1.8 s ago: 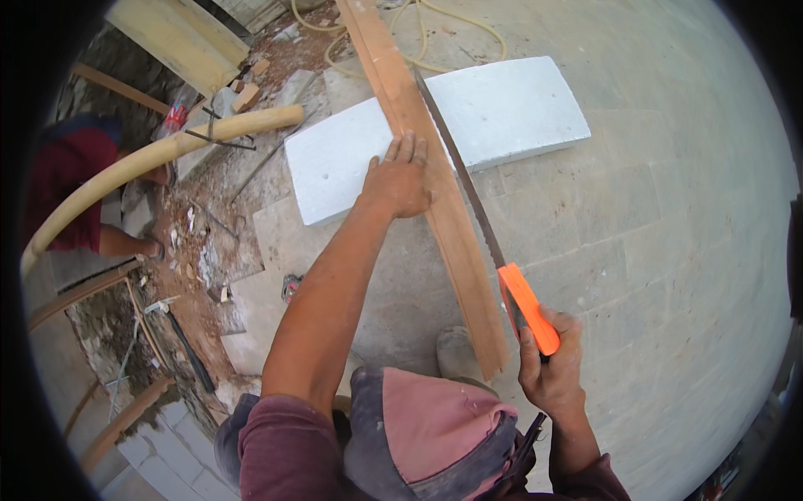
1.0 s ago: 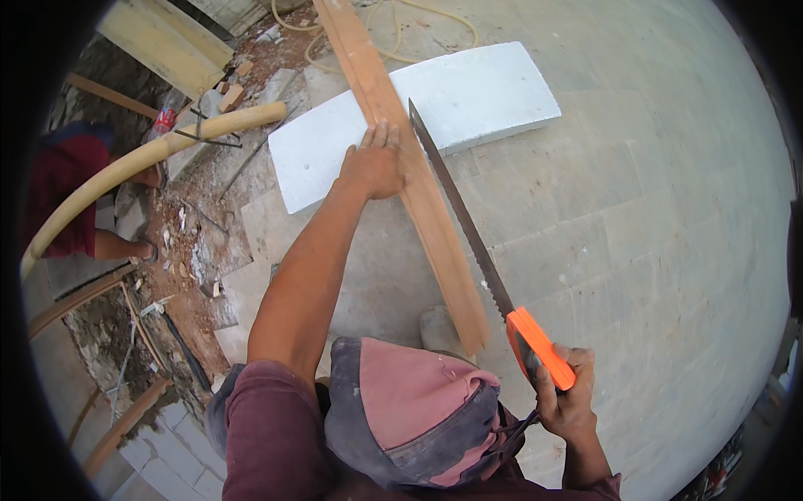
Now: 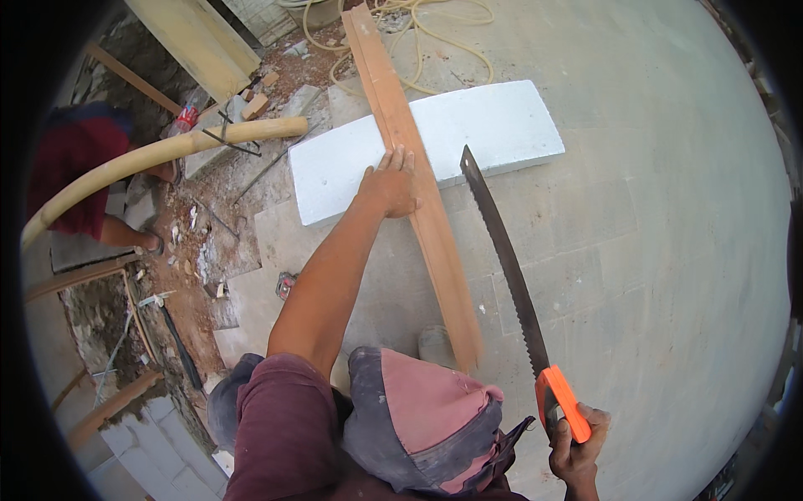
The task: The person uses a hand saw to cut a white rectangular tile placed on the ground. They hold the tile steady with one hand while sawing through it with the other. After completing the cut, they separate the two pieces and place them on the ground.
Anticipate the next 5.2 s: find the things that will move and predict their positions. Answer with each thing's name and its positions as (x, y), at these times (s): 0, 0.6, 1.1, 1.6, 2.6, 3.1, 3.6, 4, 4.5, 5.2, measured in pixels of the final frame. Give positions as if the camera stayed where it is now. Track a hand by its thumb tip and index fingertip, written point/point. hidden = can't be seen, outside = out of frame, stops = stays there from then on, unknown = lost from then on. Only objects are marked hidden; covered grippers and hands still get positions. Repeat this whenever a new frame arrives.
hand saw with orange handle: (523, 307) (468, 217) (461, 230) (485, 296) (510, 217) (449, 197) stops
long wooden plank: (423, 194) (422, 194) (420, 194) (423, 190) (347, 182) (250, 223) (277, 245) (284, 245) (288, 241) (275, 229)
right hand: (559, 425)/(576, 408) (504, 313)/(524, 291) (494, 326)/(515, 302) (517, 406)/(538, 388) (525, 328)/(531, 325) (468, 288)/(479, 289) (467, 288)/(479, 289) (465, 288)/(477, 288) (467, 292)/(477, 294) (463, 296)/(470, 300)

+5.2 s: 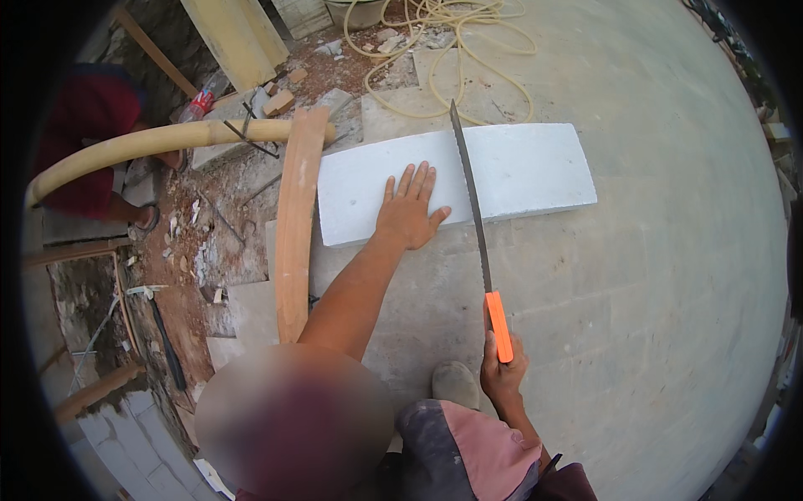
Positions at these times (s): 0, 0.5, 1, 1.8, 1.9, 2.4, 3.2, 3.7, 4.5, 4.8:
hand saw with orange handle: (481, 238) (474, 226) (489, 263) (497, 285) (481, 238) (493, 291) (471, 272) (583, 369) hidden hidden
long wooden plank: (294, 240) (294, 240) (294, 240) (294, 240) (294, 240) (294, 240) (294, 240) (298, 244) (295, 338) (320, 396)
right hand: (487, 338)/(492, 342) (486, 327)/(493, 337) (497, 352)/(500, 362) (502, 377)/(505, 386) (492, 348)/(497, 357) (493, 381)/(499, 387) (500, 357)/(504, 367) (562, 382)/(564, 391) (586, 274)/(603, 279) (582, 192)/(608, 194)

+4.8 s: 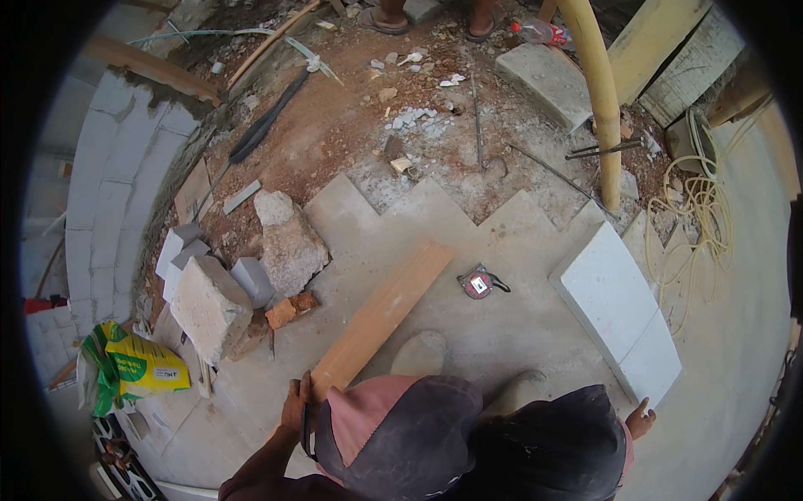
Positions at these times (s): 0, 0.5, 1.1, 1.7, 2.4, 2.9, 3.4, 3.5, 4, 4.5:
hand saw with orange handle: hidden (611, 444) (611, 444) (611, 444) (611, 444) (611, 444) (611, 444) (611, 444) (601, 448) (656, 424)
long wooden plank: (374, 326) (325, 305) (333, 312) stops
white rectangular block: (620, 316) (609, 314) (621, 312) (545, 257) (433, 200) (448, 195) stops
left hand: (332, 411)/(310, 373) (310, 367)/(293, 346) (581, 274)/(557, 249) (438, 240)/(423, 223) (334, 267)/(324, 260) (370, 303)/(356, 288) (384, 277)/(350, 224) (396, 277)/(377, 217) (419, 262)/(412, 217) (437, 270)/(428, 225)
right hand: (643, 400)/(647, 415) (657, 385)/(643, 400) (665, 378)/(646, 390) (662, 295)/(660, 327) (549, 127)/(571, 151) (526, 124)/(557, 130) (574, 407)/(597, 410) (539, 449)/(561, 458) (519, 470)/(527, 483) (564, 455)/(571, 465)

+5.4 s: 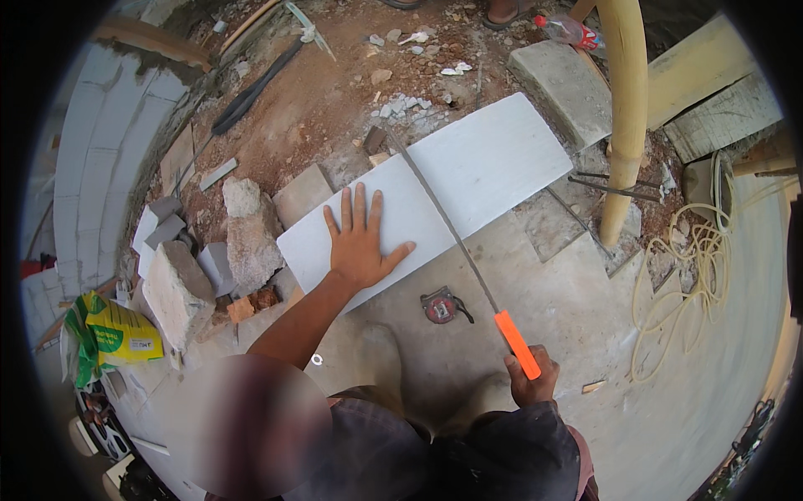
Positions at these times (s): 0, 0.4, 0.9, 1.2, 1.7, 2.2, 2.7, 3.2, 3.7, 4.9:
hand saw with orange handle: (472, 263) (477, 268) (475, 265) (476, 261) (479, 269) (479, 267) (477, 260) (474, 256) (476, 260) (489, 284)
right hand: (504, 358)/(520, 357) (508, 364)/(522, 364) (510, 360)/(523, 362) (511, 358)/(524, 360) (511, 360)/(525, 366) (513, 360)/(526, 364) (514, 352)/(527, 361) (513, 348)/(527, 358) (524, 350)/(531, 363) (527, 361)/(535, 379)

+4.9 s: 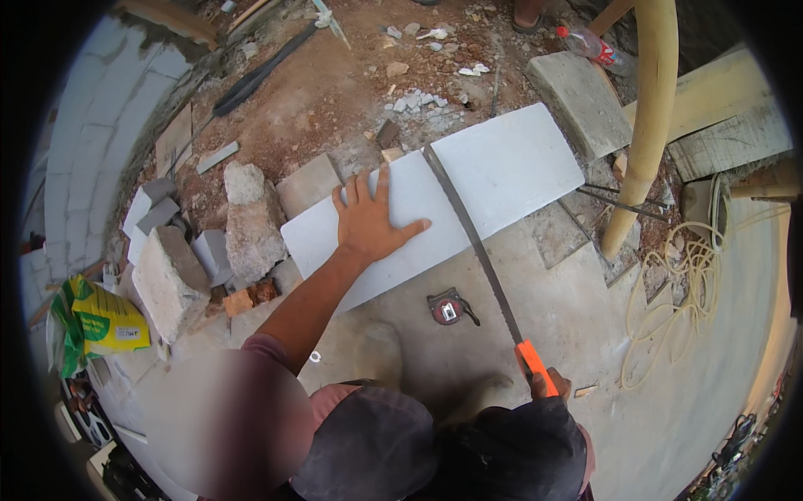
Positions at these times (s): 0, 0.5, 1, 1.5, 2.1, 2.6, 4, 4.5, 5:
hand saw with orange handle: (494, 283) (476, 252) (501, 304) (482, 267) (495, 302) (492, 283) (504, 309) (475, 255) (470, 251)
right hand: (529, 360)/(535, 377) (523, 342)/(528, 363) (531, 369)/(536, 385) (525, 363)/(529, 381) (518, 351)/(523, 370) (532, 357)/(533, 377) (538, 377)/(541, 395) (521, 345)/(521, 364) (513, 340)/(516, 358)

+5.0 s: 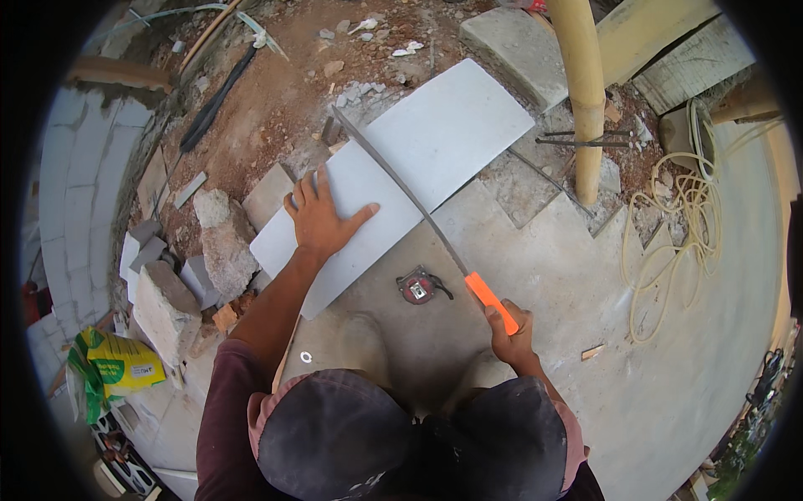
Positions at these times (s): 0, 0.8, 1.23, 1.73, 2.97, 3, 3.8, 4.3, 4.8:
hand saw with orange handle: (437, 230) (441, 232) (458, 256) (483, 282) (469, 266) (461, 254) (457, 244) (441, 226) (440, 224)
right hand: (497, 315)/(505, 334) (496, 317)/(503, 334) (511, 327)/(516, 345) (533, 345)/(536, 359) (525, 338)/(539, 358) (516, 327)/(531, 347) (511, 322)/(517, 336) (491, 303)/(499, 318) (496, 304)/(506, 320)

